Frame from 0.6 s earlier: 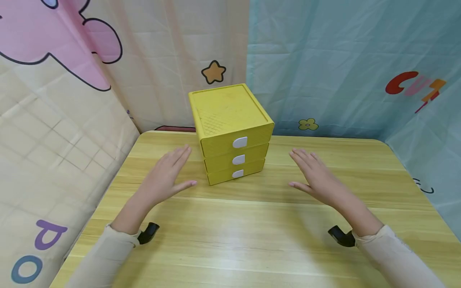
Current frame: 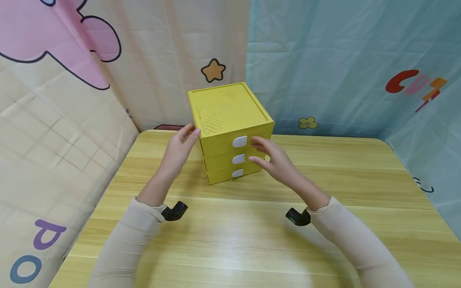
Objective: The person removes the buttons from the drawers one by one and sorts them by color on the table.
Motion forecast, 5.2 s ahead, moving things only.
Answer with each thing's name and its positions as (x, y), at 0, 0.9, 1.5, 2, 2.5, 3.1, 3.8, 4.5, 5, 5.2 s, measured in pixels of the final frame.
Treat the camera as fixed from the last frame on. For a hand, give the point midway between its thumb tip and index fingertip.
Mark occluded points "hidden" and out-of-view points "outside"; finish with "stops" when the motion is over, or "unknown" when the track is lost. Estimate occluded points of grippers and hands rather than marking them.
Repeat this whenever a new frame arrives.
yellow plastic drawer with white handle: (237, 140) (238, 141) (243, 153) (247, 161) (250, 166) (251, 169) stops
right hand: (249, 149) (243, 146) (255, 168) (265, 188) (272, 202) (273, 209) (292, 188) (267, 170) (265, 180) (265, 181)

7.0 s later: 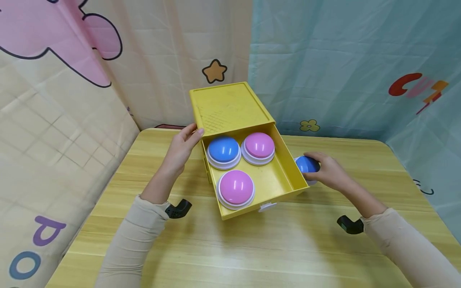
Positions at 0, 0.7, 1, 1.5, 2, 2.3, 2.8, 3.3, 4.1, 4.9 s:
blue dome button with white base: (307, 170) (302, 187) stops
pink dome button with white base: (236, 188) (236, 188) (236, 188) (236, 188) (236, 188) (236, 188) (236, 188) (234, 192) (244, 171) (326, 175)
right hand: (302, 165) (293, 182) (297, 179) (303, 153) (289, 136) (257, 152) (230, 181) (230, 194) (240, 173) (326, 176)

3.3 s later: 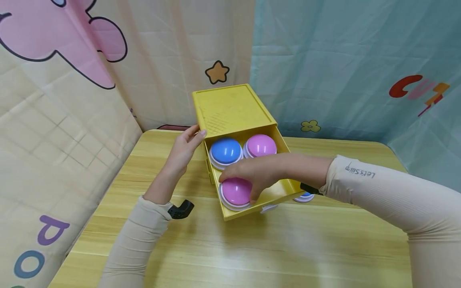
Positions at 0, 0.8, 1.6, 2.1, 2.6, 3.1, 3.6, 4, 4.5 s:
pink dome button with white base: (236, 192) (246, 171) (327, 175) (325, 200) (309, 224) (306, 226) stops
right hand: (232, 195) (242, 174) (327, 176) (324, 200) (308, 223) (304, 226) (313, 195) (311, 157) (274, 142)

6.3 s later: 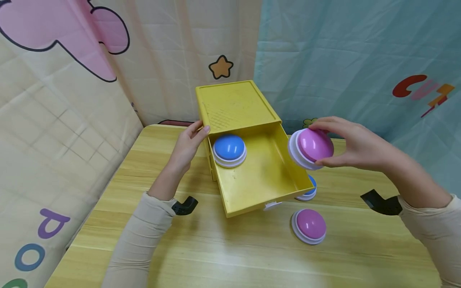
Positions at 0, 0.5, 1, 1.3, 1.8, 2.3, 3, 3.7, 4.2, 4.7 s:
pink dome button with white base: (312, 148) (345, 179) (351, 210) (351, 225) (350, 230) stops
right hand: (314, 148) (346, 181) (351, 211) (351, 224) (348, 231) (352, 212) (329, 157) (251, 139) (228, 150) (228, 151)

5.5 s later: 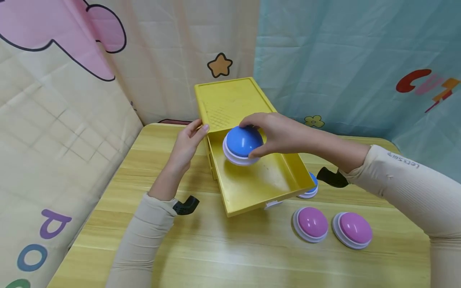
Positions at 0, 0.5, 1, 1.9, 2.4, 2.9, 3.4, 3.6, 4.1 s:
blue dome button with white base: (243, 145) (288, 128) (331, 136) (337, 185) stops
right hand: (243, 143) (291, 126) (336, 136) (340, 183) (338, 186) (326, 177) (312, 205) (292, 209) (276, 206)

